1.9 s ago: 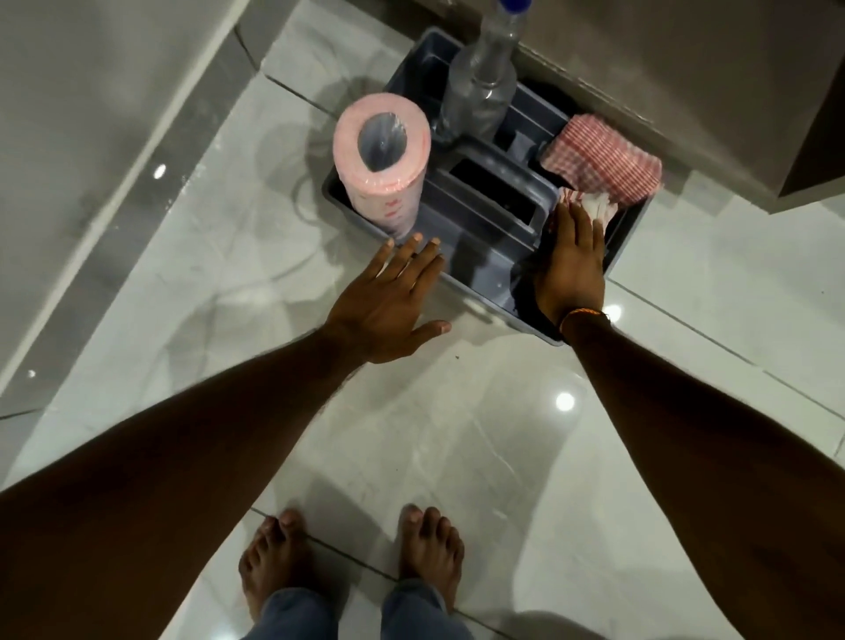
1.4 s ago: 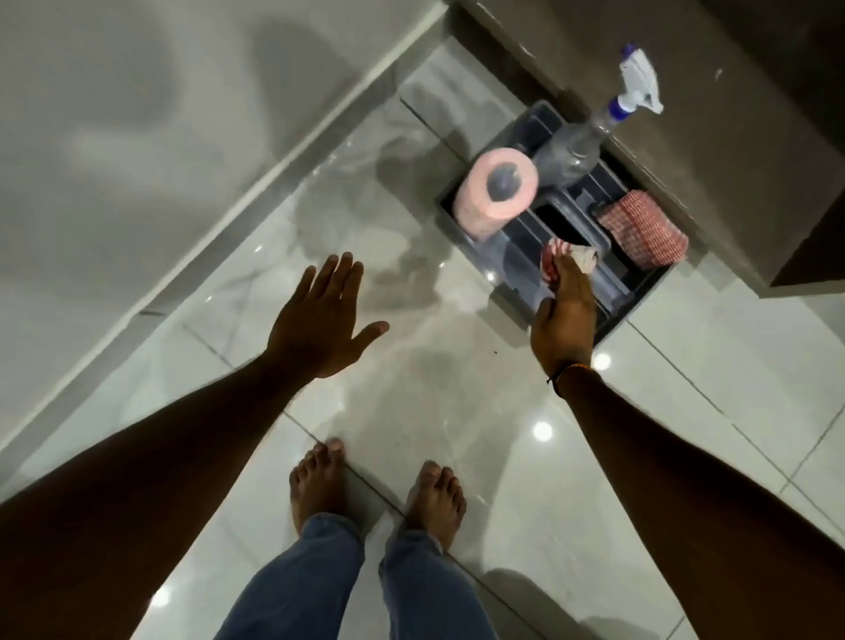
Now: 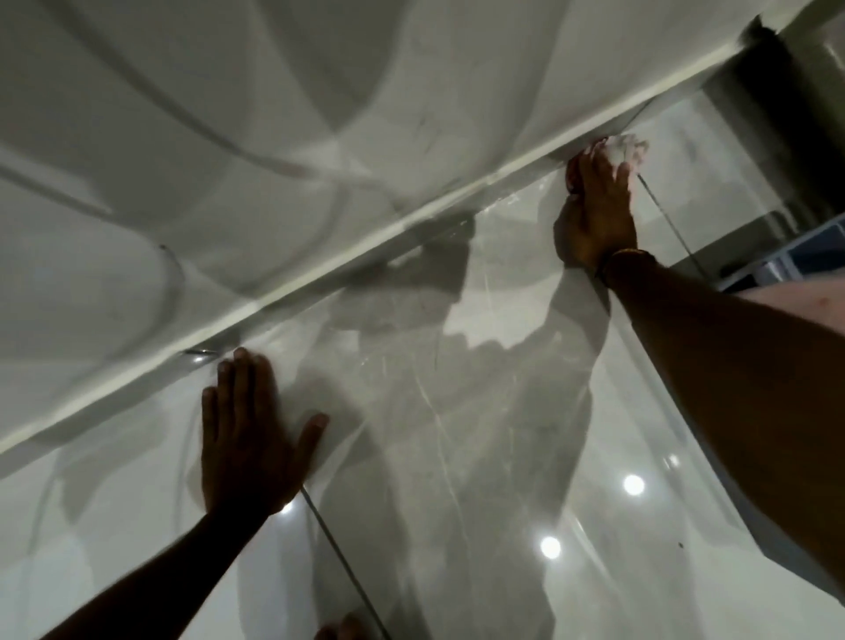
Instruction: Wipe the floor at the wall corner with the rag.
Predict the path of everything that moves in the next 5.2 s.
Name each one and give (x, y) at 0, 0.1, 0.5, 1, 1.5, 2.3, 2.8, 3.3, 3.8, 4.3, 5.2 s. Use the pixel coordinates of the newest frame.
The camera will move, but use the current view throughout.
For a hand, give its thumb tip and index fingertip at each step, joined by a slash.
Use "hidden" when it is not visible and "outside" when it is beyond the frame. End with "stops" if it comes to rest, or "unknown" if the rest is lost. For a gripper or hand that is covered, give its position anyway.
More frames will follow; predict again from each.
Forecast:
red and white patterned rag: (611, 157) (573, 173) (397, 268) (422, 254) (621, 148) (354, 290) (405, 262) (617, 157) (330, 304) (328, 305) (565, 180)
right hand: (578, 201)/(581, 164) (547, 232)/(540, 186) (401, 317)/(369, 280) (415, 302)/(390, 262) (598, 204)/(597, 179) (364, 357)/(327, 302) (405, 313)/(379, 273) (573, 199)/(579, 165) (320, 386)/(299, 317) (346, 354)/(301, 318) (534, 230)/(526, 195)

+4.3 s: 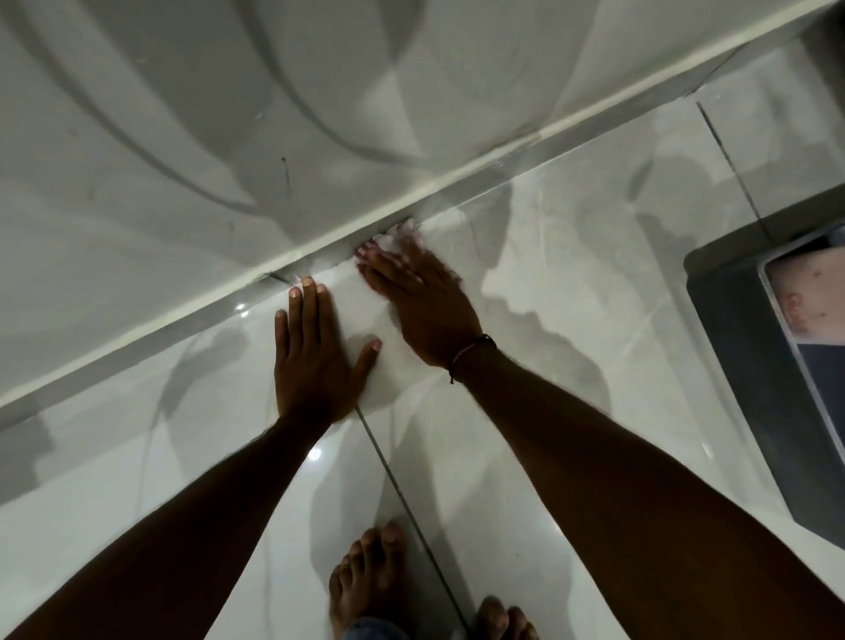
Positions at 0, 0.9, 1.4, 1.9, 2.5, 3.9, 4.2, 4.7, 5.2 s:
red and white patterned rag: (395, 244) (640, 132) (394, 243) (447, 217) (715, 98) (574, 157) (704, 103) (411, 240) (464, 278)
left hand: (372, 338)/(314, 290) (375, 336)/(317, 288) (371, 336)/(313, 289) (370, 338)/(313, 289) (373, 341)/(315, 289) (368, 342)/(313, 293) (372, 341)/(314, 292) (373, 341)/(319, 291) (380, 358)/(324, 295)
right hand: (409, 292)/(370, 255) (601, 184)/(595, 148) (395, 302)/(362, 259) (449, 260)/(412, 224) (662, 143)/(653, 111) (568, 217)/(541, 174) (654, 170)/(658, 143) (404, 295)/(379, 255) (482, 348)/(436, 291)

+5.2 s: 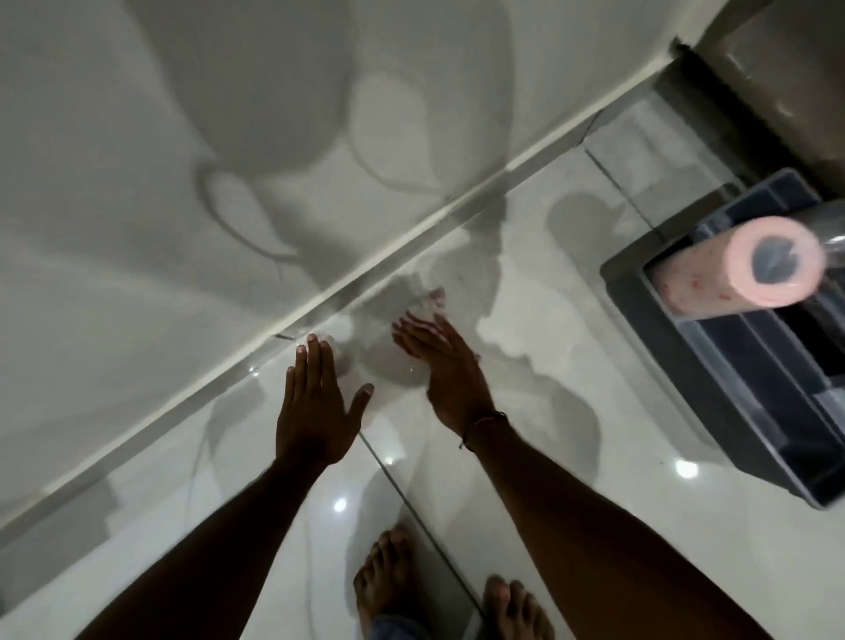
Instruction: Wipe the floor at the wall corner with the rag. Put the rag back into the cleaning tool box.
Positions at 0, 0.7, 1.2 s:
red and white patterned rag: (425, 313) outside outside
left hand: (368, 386)/(319, 343) (816, 462)/(767, 378) (760, 432)/(745, 365)
right hand: (449, 365)/(404, 326) outside (825, 414)/outside

